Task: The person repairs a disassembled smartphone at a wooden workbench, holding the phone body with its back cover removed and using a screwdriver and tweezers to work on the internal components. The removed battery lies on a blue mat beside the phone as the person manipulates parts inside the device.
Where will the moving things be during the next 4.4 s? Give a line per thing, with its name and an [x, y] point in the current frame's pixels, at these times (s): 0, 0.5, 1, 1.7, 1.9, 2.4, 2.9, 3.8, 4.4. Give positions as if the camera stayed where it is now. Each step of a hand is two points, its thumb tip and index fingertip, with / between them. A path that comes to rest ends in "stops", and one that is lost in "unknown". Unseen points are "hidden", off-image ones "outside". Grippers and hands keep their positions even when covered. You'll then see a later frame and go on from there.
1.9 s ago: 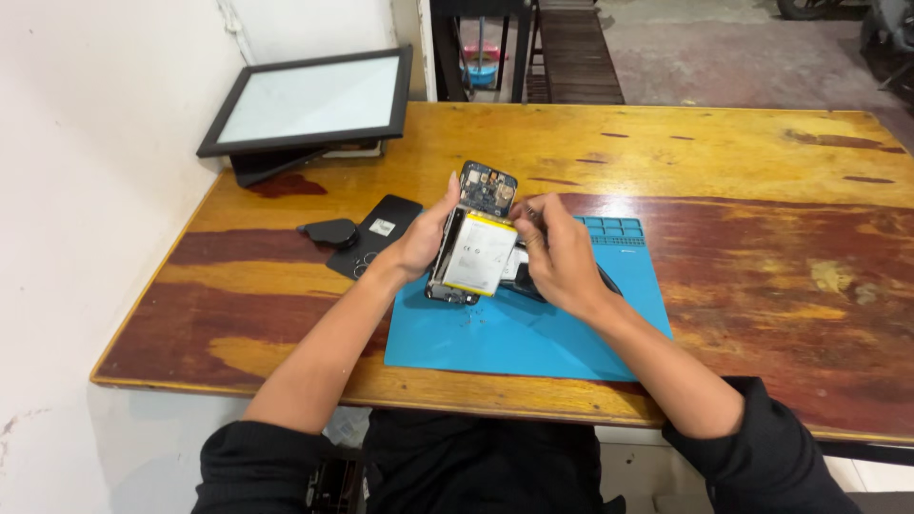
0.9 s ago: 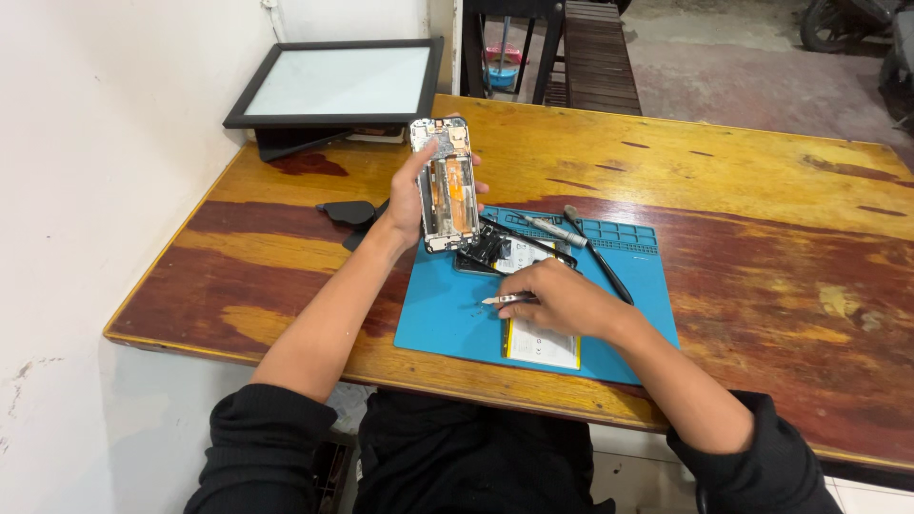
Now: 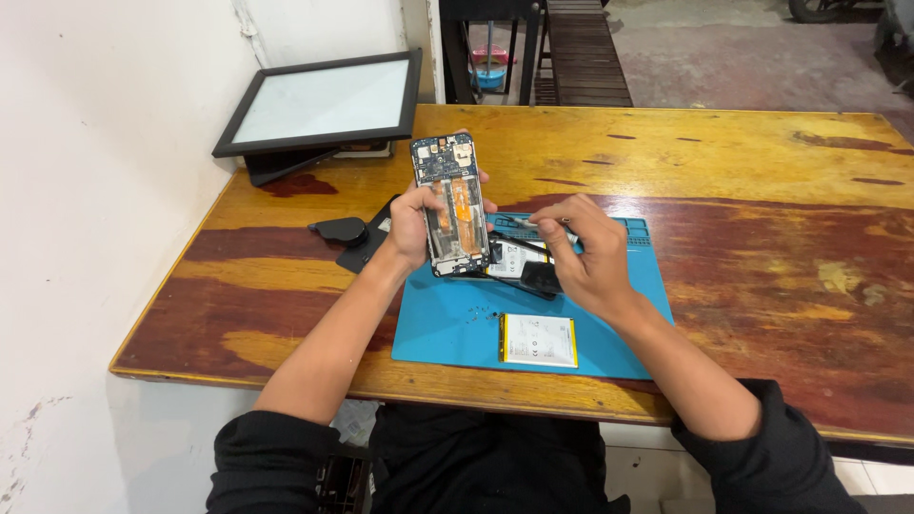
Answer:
opened smartphone body: [451, 204] [470, 206] [466, 216] [454, 206] [452, 203] [443, 196] [442, 195] [474, 207] [475, 209]
metal tweezers: [554, 228] [541, 223] [532, 234] [551, 249] [550, 252] [535, 256] [552, 232] [539, 239] [540, 237]
left hand: [437, 196]/[478, 172] [415, 162]/[444, 127] [469, 187]/[454, 139] [452, 216]/[446, 134] [450, 212]/[440, 129] [437, 200]/[426, 121] [436, 201]/[428, 117] [499, 218]/[501, 174] [504, 221]/[485, 148]
right hand: [539, 217]/[538, 219] [491, 269]/[541, 240] [486, 283]/[529, 248] [526, 232]/[522, 223] [525, 233]/[524, 220] [512, 241]/[509, 224] [544, 225]/[537, 221] [516, 236]/[525, 224] [525, 239]/[535, 228]

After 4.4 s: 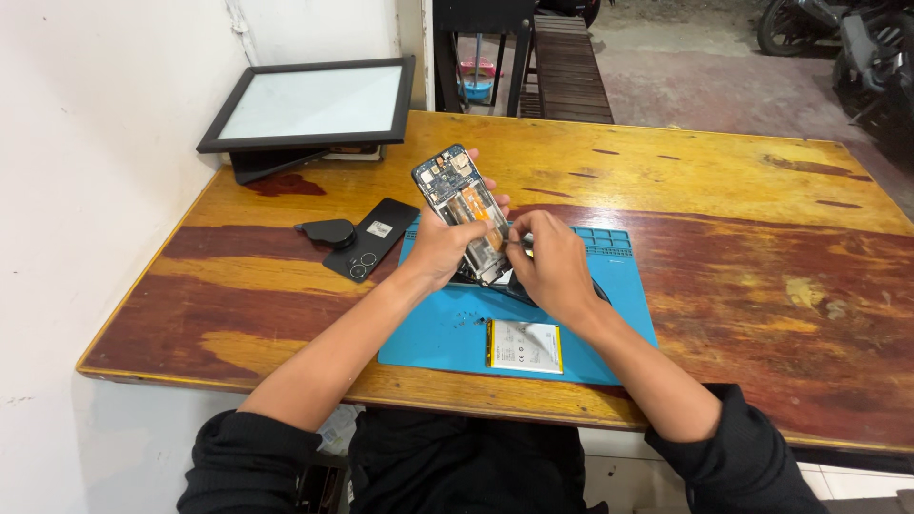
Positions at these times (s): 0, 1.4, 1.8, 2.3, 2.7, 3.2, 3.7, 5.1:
opened smartphone body: [463, 213] [453, 203] [435, 192] [425, 189] [423, 187] [425, 192] stops
metal tweezers: [524, 243] [580, 221] [526, 253] [517, 248] [513, 251] [514, 258] [512, 259] [510, 274]
left hand: [490, 226]/[474, 154] [484, 202]/[469, 167] [463, 187]/[446, 161] [454, 180]/[433, 150] [451, 178]/[431, 147] [456, 186]/[438, 156] [457, 191]/[441, 163] [460, 192]/[449, 174]
right hand: [509, 244]/[520, 234] [575, 213]/[545, 209] [502, 248]/[503, 229] [503, 243]/[501, 231] [496, 250]/[496, 235] [493, 251]/[493, 235] [493, 255]/[493, 239] [489, 266]/[487, 249]

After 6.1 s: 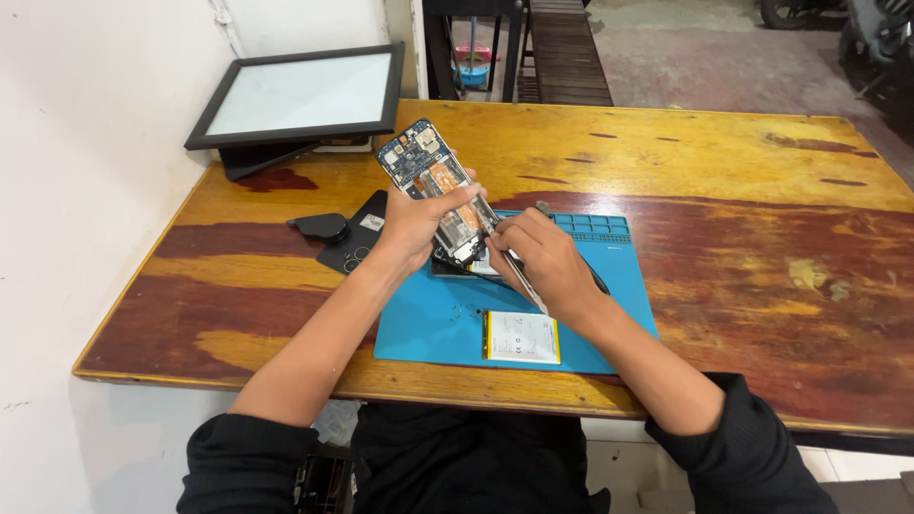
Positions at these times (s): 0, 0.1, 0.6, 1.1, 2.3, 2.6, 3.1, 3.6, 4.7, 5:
left hand: [471, 190]/[457, 162] [470, 189]/[456, 160] [473, 187]/[459, 157] [473, 182]/[461, 156] [482, 188]/[473, 176] [478, 187]/[469, 172] [473, 182]/[462, 164] [474, 182]/[468, 175] [476, 192]/[468, 182] [479, 196]/[471, 188]

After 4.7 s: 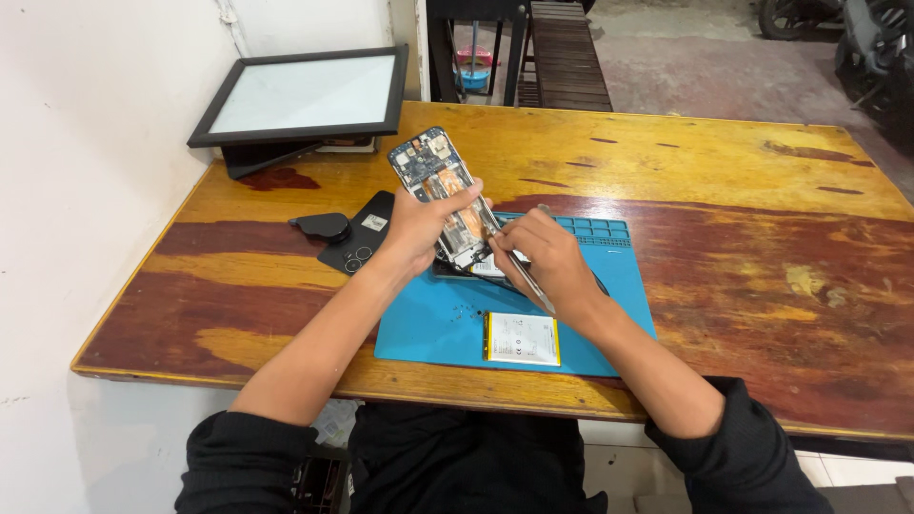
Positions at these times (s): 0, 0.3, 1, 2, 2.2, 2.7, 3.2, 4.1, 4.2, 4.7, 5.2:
opened smartphone body: [443, 197] [446, 203] [455, 211] [464, 217] stops
metal tweezers: [521, 271] [523, 270] [526, 265] [530, 254] [532, 256] [522, 265] [519, 267] stops
left hand: [477, 190]/[469, 181] [480, 195]/[472, 186] [462, 192]/[476, 176] [478, 199]/[484, 192] [479, 196]/[485, 191] [475, 192]/[483, 191] [473, 192]/[485, 188] [473, 192]/[486, 185] [470, 190]/[483, 184] [474, 197]/[486, 188] [439, 173]/[485, 188]
right hand: [494, 249]/[502, 245] [494, 250]/[502, 245] [495, 242]/[503, 236] [502, 225]/[511, 225] [503, 227]/[511, 227] [494, 241]/[504, 235] [492, 239]/[501, 234] stops

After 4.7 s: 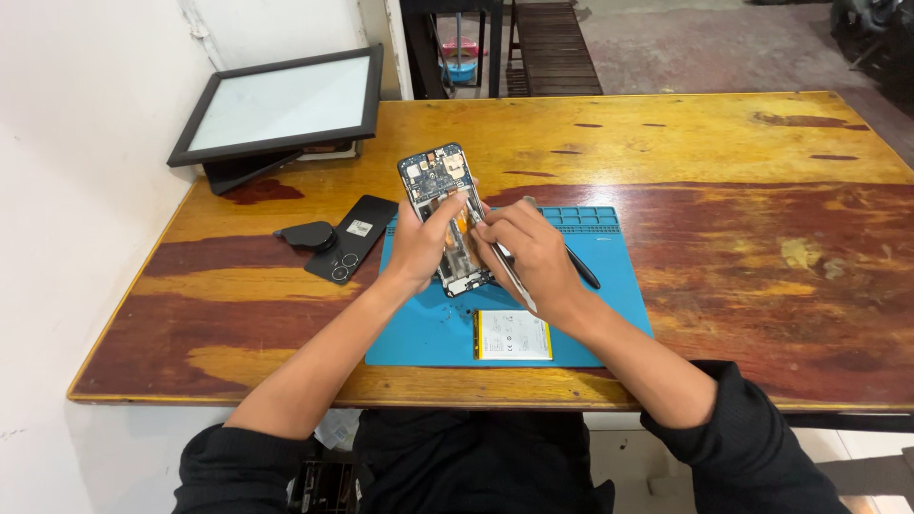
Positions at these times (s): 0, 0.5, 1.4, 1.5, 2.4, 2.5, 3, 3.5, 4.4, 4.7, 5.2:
opened smartphone body: [447, 218] [446, 218] [434, 198] [423, 188] [443, 212] [449, 217] [453, 224] [455, 225] [454, 226] stops
metal tweezers: [507, 266] [510, 266] [530, 261] [528, 252] [512, 234] [509, 235] [508, 228] [501, 234] [495, 235] [497, 232] [482, 240]
left hand: [460, 193]/[471, 182] [422, 172]/[470, 182] [434, 185]/[454, 153] [421, 192]/[441, 140] [411, 164]/[476, 185] [427, 173]/[481, 193] [465, 221]/[486, 207] [458, 203]/[490, 205] [461, 211]/[486, 209] [458, 211]/[485, 209] [453, 214]/[477, 209]
right hand: [476, 238]/[482, 234] [477, 237]/[485, 235] [492, 248]/[483, 228] [489, 246]/[475, 228] [482, 241]/[472, 236] [480, 244]/[473, 238] [475, 242]/[473, 238] [480, 246]/[476, 242] [474, 249]/[471, 246] [475, 248]/[472, 246] [466, 258]/[460, 252]

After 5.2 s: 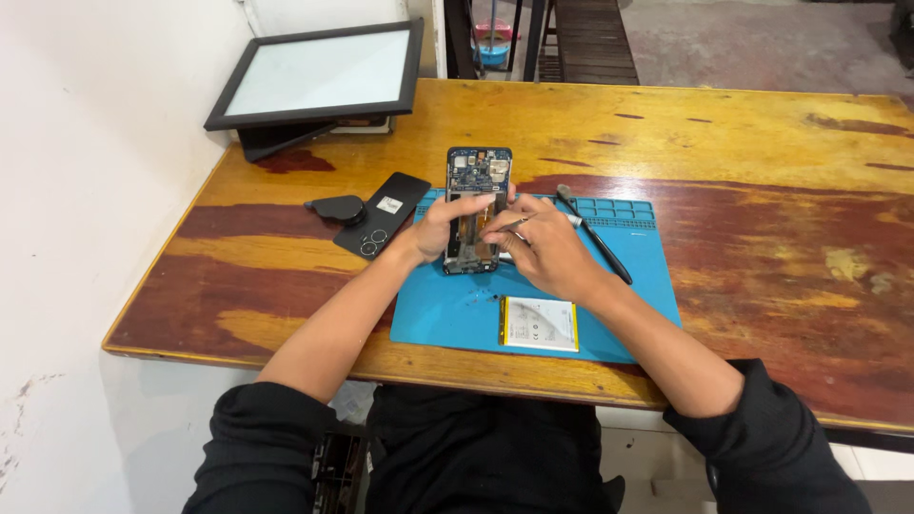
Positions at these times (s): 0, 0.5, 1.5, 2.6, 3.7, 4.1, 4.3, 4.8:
metal tweezers: [511, 226] [502, 233] [499, 240] [484, 248] [524, 221] [524, 223] [526, 226] [512, 235]
left hand: [483, 196]/[508, 193] [476, 203]/[501, 197] [476, 199]/[503, 200] [472, 202]/[499, 204] [479, 182]/[513, 199] [475, 172]/[517, 197] stops
right hand: [493, 242]/[487, 236] [487, 247]/[484, 244] [488, 249]/[481, 247] [472, 264]/[469, 259] [500, 232]/[497, 232] [498, 235]/[496, 236] [500, 239]/[498, 240] [494, 245]/[492, 247]

